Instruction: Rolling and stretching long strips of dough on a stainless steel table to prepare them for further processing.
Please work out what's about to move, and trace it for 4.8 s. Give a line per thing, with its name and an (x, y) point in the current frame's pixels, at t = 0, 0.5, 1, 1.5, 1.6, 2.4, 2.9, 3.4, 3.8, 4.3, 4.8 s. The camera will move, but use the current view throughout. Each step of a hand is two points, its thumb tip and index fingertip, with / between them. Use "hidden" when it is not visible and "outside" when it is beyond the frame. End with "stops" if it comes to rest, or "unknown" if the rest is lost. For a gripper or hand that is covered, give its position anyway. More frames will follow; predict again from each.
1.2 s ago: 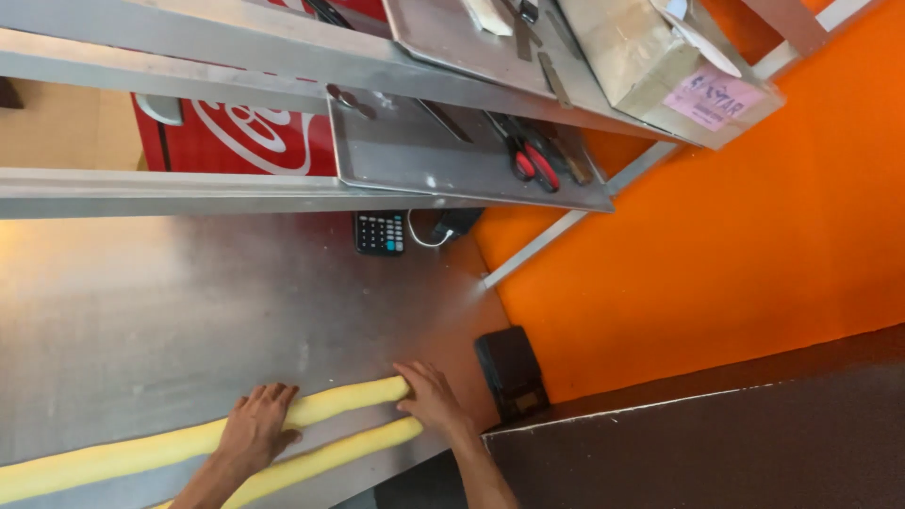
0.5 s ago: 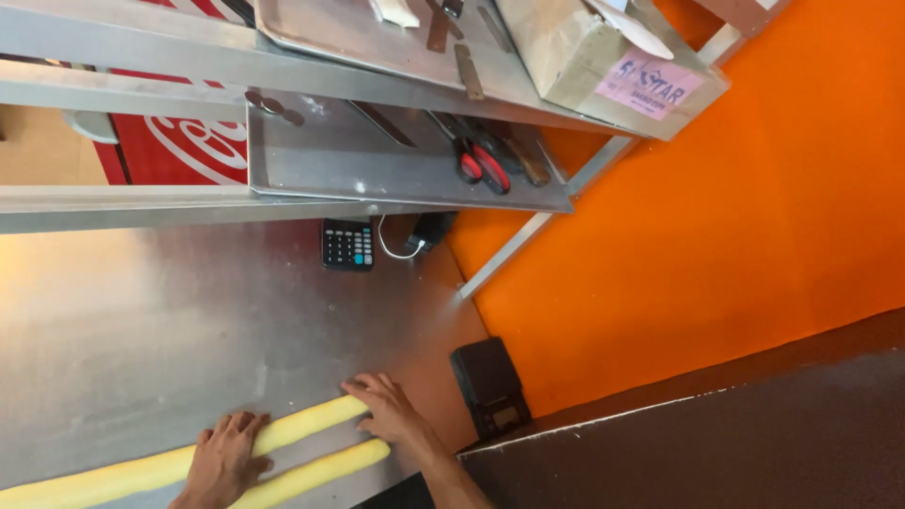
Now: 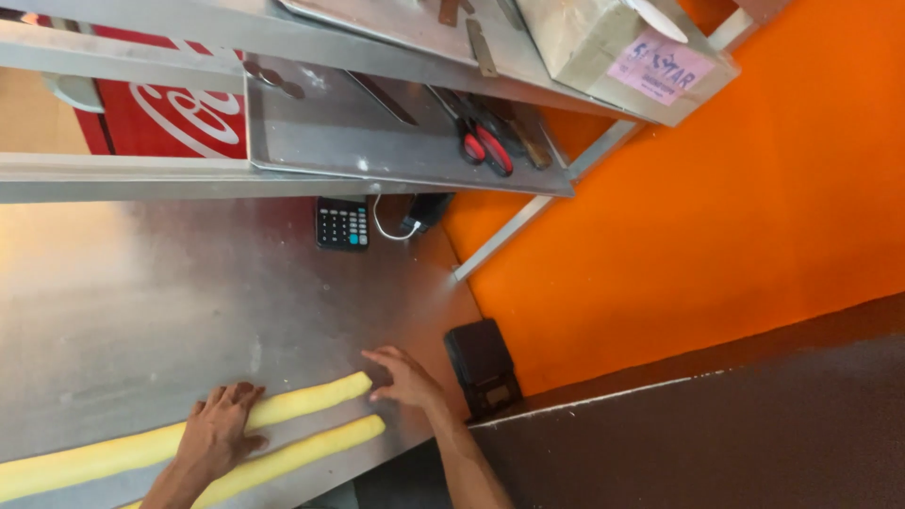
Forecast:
long yellow dough strip: (113, 455) (155, 448) (165, 449) (161, 452) (138, 460) outside (6, 487) (90, 467) (137, 450) outside outside
left hand: (261, 442)/(260, 389) (329, 415)/(322, 390) (349, 419)/(342, 372) (289, 422)/(281, 380) (230, 442)/(221, 402) (84, 487)/(94, 455) (157, 466)/(154, 431) (227, 447)/(233, 413) (266, 437)/(261, 408) (165, 466)/(174, 405) outside
right hand: (372, 400)/(361, 352) (369, 397)/(361, 368) (387, 383)/(384, 373) (368, 406)/(363, 383) (367, 408)/(360, 376) (212, 442)/(184, 425) (246, 437)/(229, 414) (334, 417)/(320, 375) (357, 392)/(341, 379) (265, 431)/(272, 376) outside

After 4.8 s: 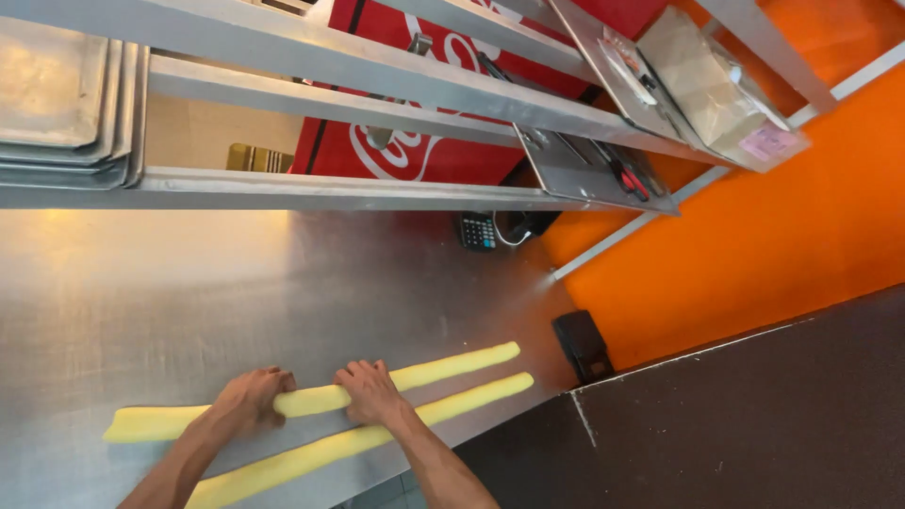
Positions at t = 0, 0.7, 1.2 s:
long yellow dough strip: (311, 402) (358, 392) (359, 394)
left hand: (275, 419)/(289, 398) (355, 406)/(358, 384) (409, 392)/(409, 373)
right hand: (357, 402)/(339, 386) (421, 388)/(408, 372) (463, 375)/(446, 357)

